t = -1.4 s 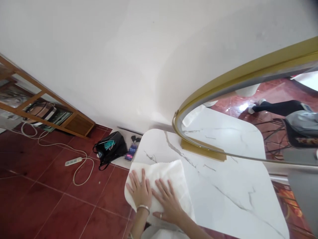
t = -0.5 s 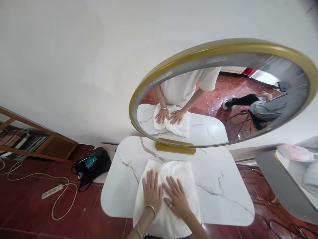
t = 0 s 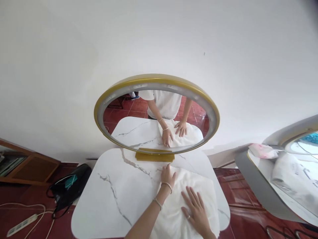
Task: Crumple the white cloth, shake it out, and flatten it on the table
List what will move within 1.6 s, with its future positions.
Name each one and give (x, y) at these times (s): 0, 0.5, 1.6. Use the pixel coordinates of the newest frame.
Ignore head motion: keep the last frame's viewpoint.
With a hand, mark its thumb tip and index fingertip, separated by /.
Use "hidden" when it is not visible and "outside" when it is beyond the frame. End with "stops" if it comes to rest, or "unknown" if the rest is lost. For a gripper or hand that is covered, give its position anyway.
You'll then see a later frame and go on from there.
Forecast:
white cloth: (186, 202) (180, 208) (128, 171)
left hand: (173, 174)/(171, 166) (171, 185)/(171, 185) (77, 151)/(79, 151)
right hand: (184, 207)/(182, 193) (178, 189)/(178, 182) (170, 141)/(171, 141)

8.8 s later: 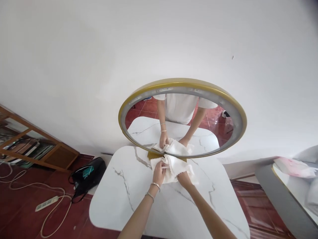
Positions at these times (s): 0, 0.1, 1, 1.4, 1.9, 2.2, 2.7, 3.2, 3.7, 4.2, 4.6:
white cloth: (172, 169) (173, 170) (171, 206) (169, 210) (171, 213) (167, 209) outside (198, 205) (197, 196) (201, 184) (210, 184)
left hand: (164, 167)/(166, 163) (164, 170)/(165, 162) (163, 190)/(164, 188) (155, 197)/(157, 197) (137, 197)/(137, 198) (119, 197)/(119, 196) (112, 227)/(115, 225) (176, 174)/(177, 165) (188, 170)/(186, 159) (194, 162)/(192, 155) (207, 166)/(208, 157)

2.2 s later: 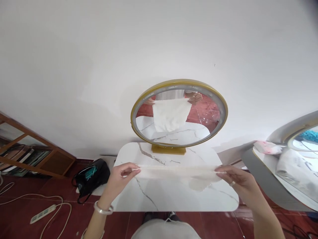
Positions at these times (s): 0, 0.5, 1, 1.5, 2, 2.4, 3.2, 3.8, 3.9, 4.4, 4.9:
white cloth: (178, 174) (184, 193) (198, 180) (197, 178) (199, 168) (206, 167) (207, 173) (211, 188) (210, 187) (205, 184) (184, 177)
left hand: (141, 170)/(139, 172) (141, 186)/(141, 187) (178, 159)/(179, 152) (187, 158)/(185, 149) (192, 151)/(190, 146) (202, 153)/(203, 146) (203, 158)/(203, 151) (211, 209)/(211, 191) (211, 212)/(211, 194) (187, 157)/(190, 156) (178, 160)/(177, 151)
right hand: (217, 173)/(214, 172) (238, 191)/(230, 186) (212, 163)/(215, 156) (192, 161)/(190, 153) (195, 150)/(194, 145) (205, 150)/(205, 144) (206, 157)/(206, 150) (215, 190)/(218, 180) (215, 197)/(218, 185) (209, 170)/(211, 165) (184, 160)/(184, 152)

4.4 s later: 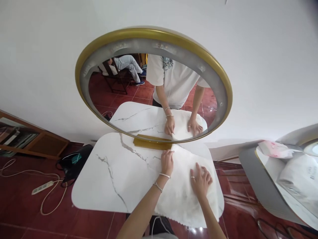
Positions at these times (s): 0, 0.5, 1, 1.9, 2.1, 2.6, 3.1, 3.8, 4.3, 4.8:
white cloth: (187, 186) (164, 177) (143, 171) (107, 169) (100, 194) (115, 176) (115, 177) (155, 172) (170, 187) (136, 187)
left hand: (172, 155)/(176, 154) (161, 156)/(162, 146) (140, 154)/(138, 144) (102, 154)/(99, 148) (93, 178)/(90, 170) (112, 160)/(108, 152) (104, 176)/(102, 166) (145, 164)/(144, 154) (160, 181)/(162, 169) (123, 183)/(123, 172)
right hand: (194, 171)/(199, 164) (168, 158)/(170, 149) (143, 159)/(142, 148) (105, 156)/(105, 149) (99, 190)/(95, 178) (114, 175)/(112, 161) (109, 179)/(106, 169) (148, 172)/(148, 162) (164, 189)/(166, 176) (133, 185)/(129, 178)

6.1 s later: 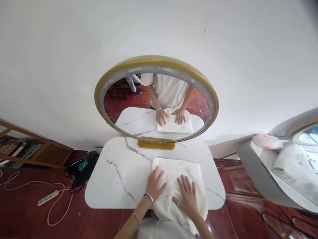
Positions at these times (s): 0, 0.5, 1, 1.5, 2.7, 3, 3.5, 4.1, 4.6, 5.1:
white cloth: (179, 191) (171, 184) (156, 200) (141, 197) (140, 183) (136, 167) (131, 122) (141, 141) (134, 78) (196, 121)
left hand: (165, 183)/(163, 171) (155, 169)/(159, 166) (144, 172)/(150, 175) (107, 175)/(110, 177) (106, 172)/(110, 173) (109, 151)/(112, 150) (113, 120)/(105, 112) (134, 143)/(136, 140) (132, 70)/(133, 59) (206, 121)/(214, 120)
right hand: (173, 196)/(178, 179) (172, 173)/(171, 165) (164, 180)/(163, 177) (184, 186)/(186, 191) (178, 178)/(179, 171) (166, 157)/(168, 154) (128, 126)/(119, 119) (146, 143)/(143, 145) (143, 92)/(140, 69) (190, 118)/(197, 110)

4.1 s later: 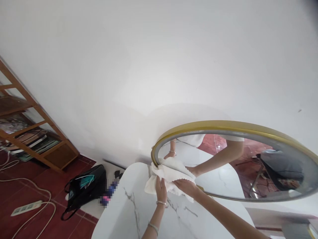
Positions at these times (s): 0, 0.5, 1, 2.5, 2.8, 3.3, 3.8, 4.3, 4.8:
white cloth: (170, 177) (237, 136) (272, 191) (195, 190) (195, 172) (187, 148) (177, 197) outside outside
left hand: (162, 177)/(163, 172) (244, 132)/(241, 119) (302, 204)/(311, 205) (188, 194)/(187, 192) (189, 177)/(188, 179) (177, 151)/(169, 144) (169, 191)/(169, 187) (194, 236)/(198, 235) outside/(211, 238)
right hand: (177, 183)/(173, 185) (237, 150)/(253, 133) (256, 180)/(265, 173) (200, 194)/(194, 197) (204, 182)/(196, 181) (190, 155)/(182, 149) unknown

